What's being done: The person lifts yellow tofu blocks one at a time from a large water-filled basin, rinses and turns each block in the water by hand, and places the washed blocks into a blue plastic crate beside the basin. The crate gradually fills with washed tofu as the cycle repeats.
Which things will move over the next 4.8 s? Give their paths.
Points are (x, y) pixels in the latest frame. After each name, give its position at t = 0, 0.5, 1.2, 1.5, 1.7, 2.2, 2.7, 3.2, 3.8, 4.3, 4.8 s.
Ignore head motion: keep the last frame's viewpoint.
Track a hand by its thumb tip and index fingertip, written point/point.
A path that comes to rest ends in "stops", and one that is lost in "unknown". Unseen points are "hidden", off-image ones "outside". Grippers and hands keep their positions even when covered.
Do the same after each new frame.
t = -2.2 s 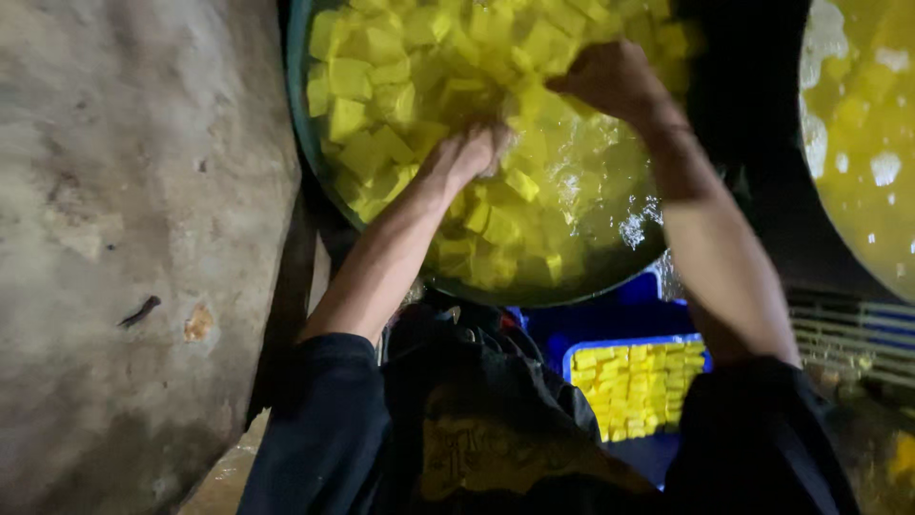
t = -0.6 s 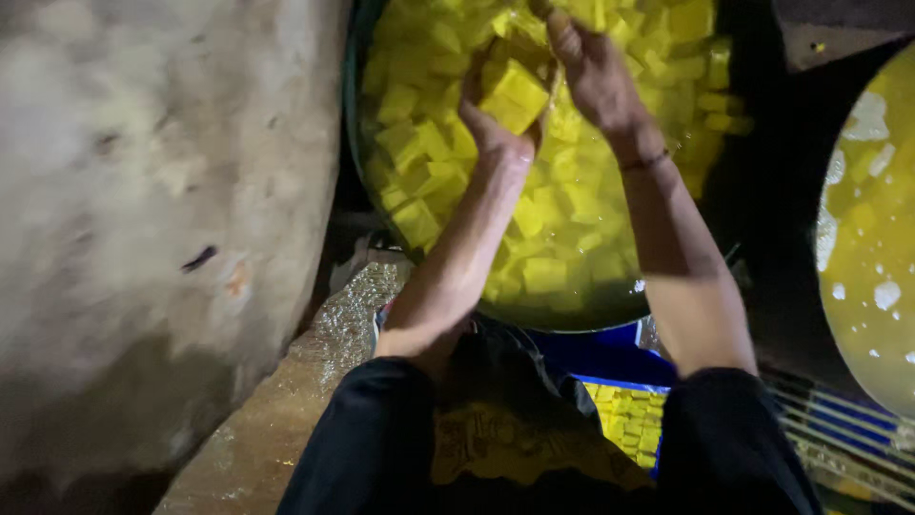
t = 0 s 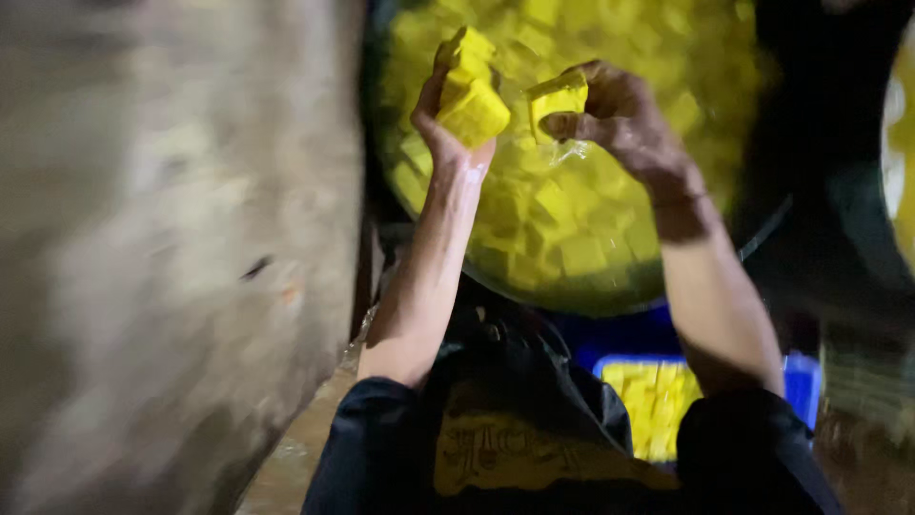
stack of yellow tofu blocks: (470, 94) (730, 332) (604, 409) hidden hidden hidden hidden hidden hidden hidden hidden
stack of yellow tofu blocks: hidden hidden hidden hidden hidden (635, 148) (629, 115) (623, 79) (664, 91) (621, 113) (584, 132)
left hand: (430, 67)/(448, 41) (738, 286)/(754, 291) (700, 396)/(700, 359) (602, 252)/(631, 240) (544, 209)/(551, 191) (621, 138)/(614, 154) (568, 108)/(578, 93) (607, 38)/(632, 41) (671, 116)/(662, 88) (627, 163)/(626, 158) (592, 128)/(600, 109)
right hand: (551, 118)/(551, 87) (737, 375)/(773, 320) (582, 399)/(606, 403) (739, 367)/(748, 373) (676, 277)/(679, 250) (662, 208)/(658, 197) (650, 51)/(632, 4) (648, 88)/(666, 38) (789, 345)/(774, 292) (675, 127)/(679, 79) (578, 81)/(589, 61)

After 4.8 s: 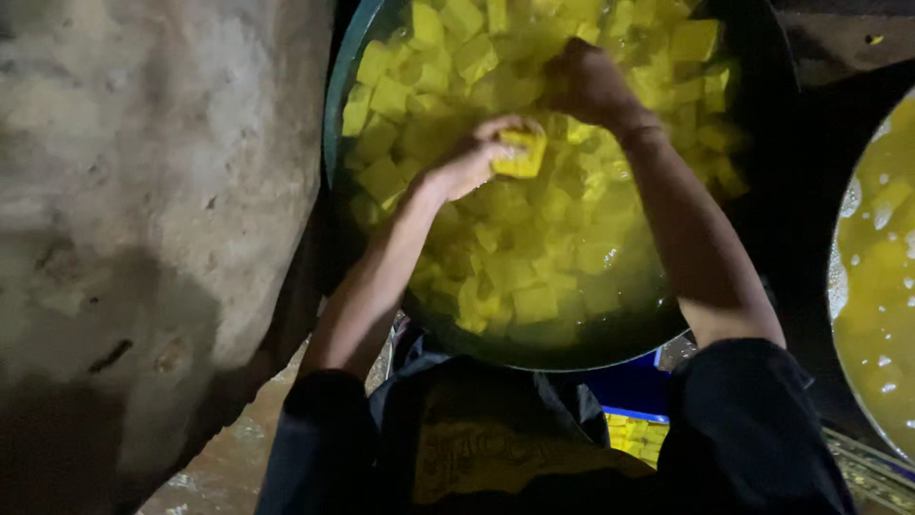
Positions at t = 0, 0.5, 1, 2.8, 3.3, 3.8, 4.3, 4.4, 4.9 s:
stack of yellow tofu blocks: (519, 153) (528, 116) (445, 74) (678, 487) (579, 415) hidden hidden hidden hidden
stack of yellow tofu blocks: hidden hidden hidden hidden hidden hidden (552, 184) (550, 180) (540, 160)
left hand: (526, 151)/(539, 132) (507, 87)/(534, 75) (399, 52)/(429, 29) (699, 435)/(717, 385) (671, 413)/(682, 379) (505, 229)/(512, 216) (542, 188)/(540, 179) (535, 164)/(542, 151) (533, 172)/(543, 154)
right hand: (514, 101)/(527, 81) (536, 120)/(546, 101) (500, 187)/(516, 163) (693, 492)/(682, 460) (580, 385)/(592, 396) (695, 361)/(720, 354) (573, 225)/(584, 210) (583, 213)/(593, 201) (603, 68)/(621, 61)

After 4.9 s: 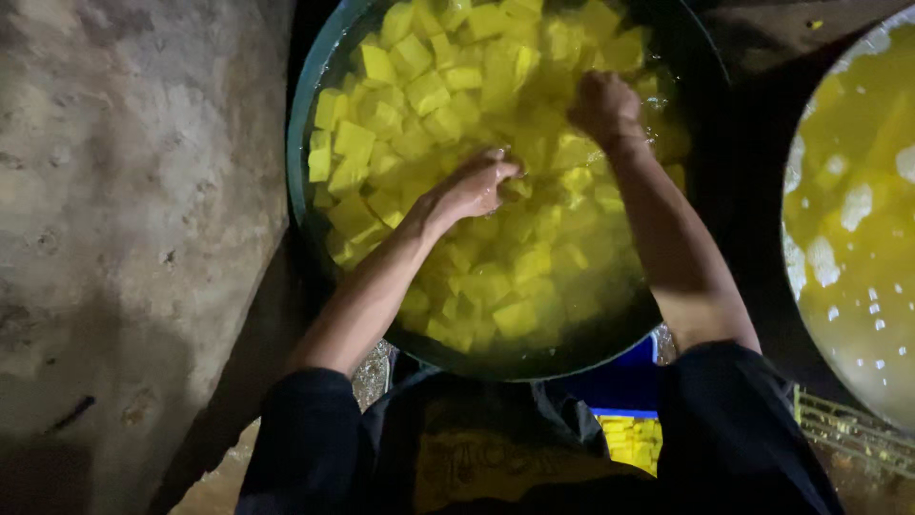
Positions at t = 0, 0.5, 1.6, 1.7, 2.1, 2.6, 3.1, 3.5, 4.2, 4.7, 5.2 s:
stack of yellow tofu blocks: (515, 180) (525, 136) (368, 111) (373, 111) (386, 125) (530, 186) (667, 478) (589, 466) hidden hidden hidden
left hand: (509, 192)/(518, 175) (513, 102)/(527, 91) (329, 93)/(339, 66) (334, 93)/(343, 67) (351, 101)/(365, 78) (518, 146)/(541, 136) (683, 405)/(674, 387) (624, 390)/(611, 362) (432, 265)/(448, 246) (474, 233)/(494, 211) (429, 150)/(438, 146)
right hand: (564, 89)/(580, 81) (564, 141)/(563, 132) (429, 115)/(458, 119) (429, 113)/(457, 109) (465, 118)/(452, 104) (534, 201)/(556, 157) (680, 485)/(683, 463) (583, 442)/(590, 454) (541, 291)/(544, 263) (502, 207)/(500, 197) (444, 142)/(463, 127)

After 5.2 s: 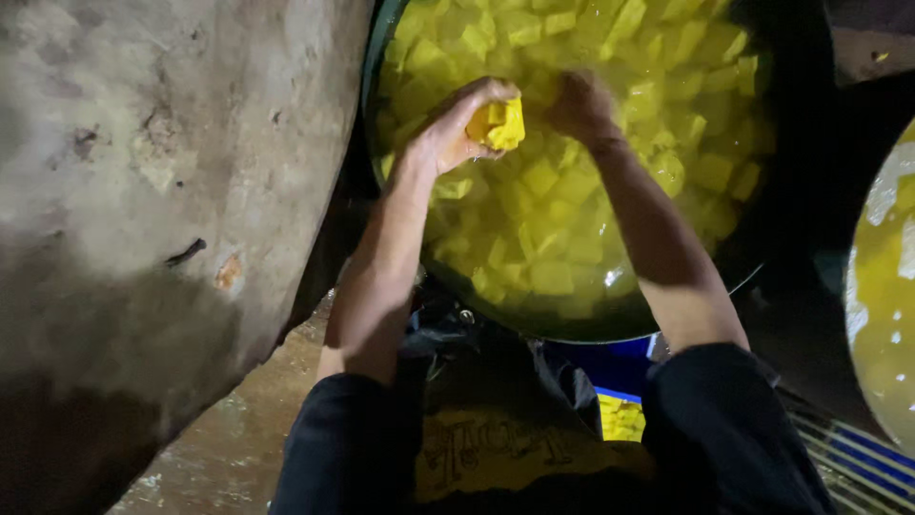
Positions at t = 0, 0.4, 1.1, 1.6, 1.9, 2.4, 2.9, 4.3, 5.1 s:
stack of yellow tofu blocks: (497, 123) (556, 98) (477, 83) (492, 101) (622, 186) (656, 470) (581, 405) hidden hidden
left hand: (508, 96)/(515, 96) (511, 63)/(539, 39) (431, 68)/(460, 33) (470, 67)/(493, 55) (612, 145)/(643, 146) (708, 405)/(706, 397) (651, 405)/(657, 370) (574, 100)/(592, 82) (553, 28)/(577, 19)
right hand: (516, 94)/(540, 82) (578, 114)/(582, 77) (502, 23)/outside (582, 102)/(585, 74) (604, 222)/(685, 163) (683, 489)/(667, 446) (575, 360)/(590, 370) (636, 60)/(635, 36) (593, 65)/(597, 50)

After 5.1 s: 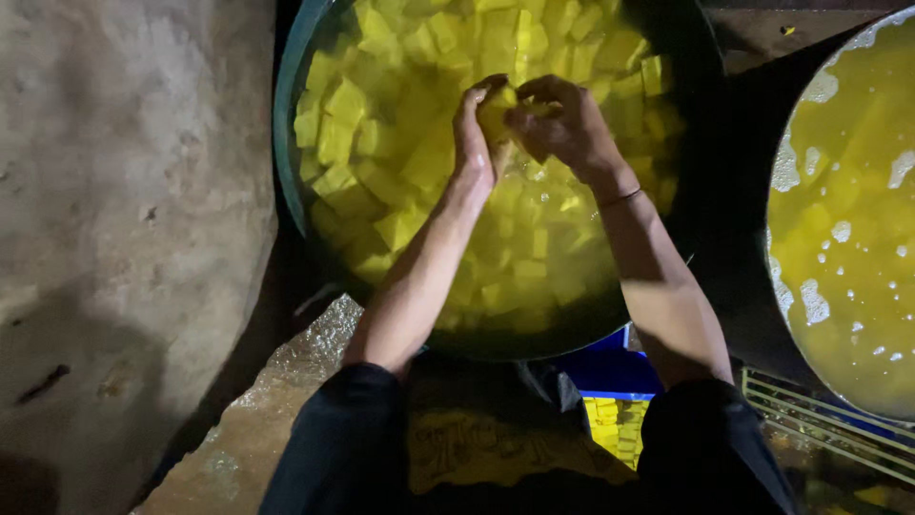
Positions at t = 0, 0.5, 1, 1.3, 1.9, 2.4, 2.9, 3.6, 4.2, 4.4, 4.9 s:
stack of yellow tofu blocks: (499, 113) (426, 93) (375, 90) (382, 98) (515, 175) (639, 366) (574, 453) (560, 417) hidden hidden hidden
stack of yellow tofu blocks: hidden hidden hidden hidden hidden hidden hidden hidden hidden (515, 248) (517, 182)
left hand: (480, 83)/(500, 71) (387, 70)/(412, 50) (329, 74)/(346, 35) (340, 79)/(354, 45) (498, 138)/(520, 130) (640, 317)/(663, 319) (584, 386)/(569, 359) (504, 249)/(511, 232) (484, 270)/(499, 251) (502, 251)/(515, 236) (526, 150)/(543, 146)
right hand: (520, 119)/(522, 102) (489, 161)/(491, 158) (428, 148)/(448, 135) (431, 170)/(416, 148) (520, 202)/(531, 175) (638, 403)/(670, 349) (593, 437)/(578, 434) (568, 392)/(573, 391) (558, 238)/(559, 224) (546, 231)/(549, 219) (532, 140)/(552, 123)

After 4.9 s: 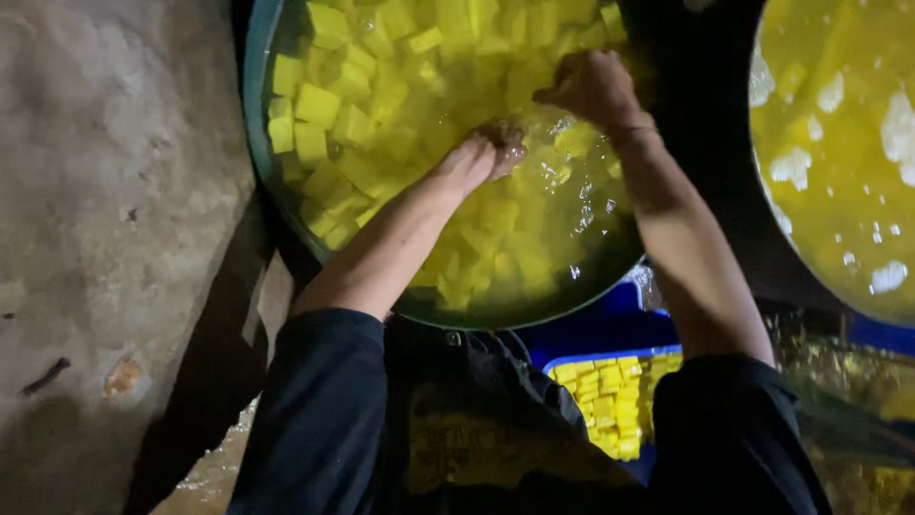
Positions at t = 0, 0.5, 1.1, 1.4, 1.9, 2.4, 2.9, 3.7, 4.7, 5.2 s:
stack of yellow tofu blocks: (510, 146) (476, 117) (500, 98) (469, 77) (423, 84) (435, 87) (538, 141) (651, 374) hidden hidden
left hand: (515, 109)/(532, 102) (475, 96)/(484, 78) (474, 75)/(502, 60) (423, 63)/(452, 29) (374, 71)/(400, 43) (394, 73)/(419, 40) (515, 103)/(542, 91) (683, 330)/(665, 295) (465, 176)/(480, 173) (545, 137)/(549, 125)
right hand: (520, 94)/(539, 72) (533, 93)/(536, 61) (498, 102)/(500, 55) (538, 136)/(549, 104) (463, 63)/(500, 31) (551, 53)/(527, 47) (538, 149)/(560, 103) (644, 351)/(641, 358) (551, 216)/(548, 197) (578, 211)/(579, 195)

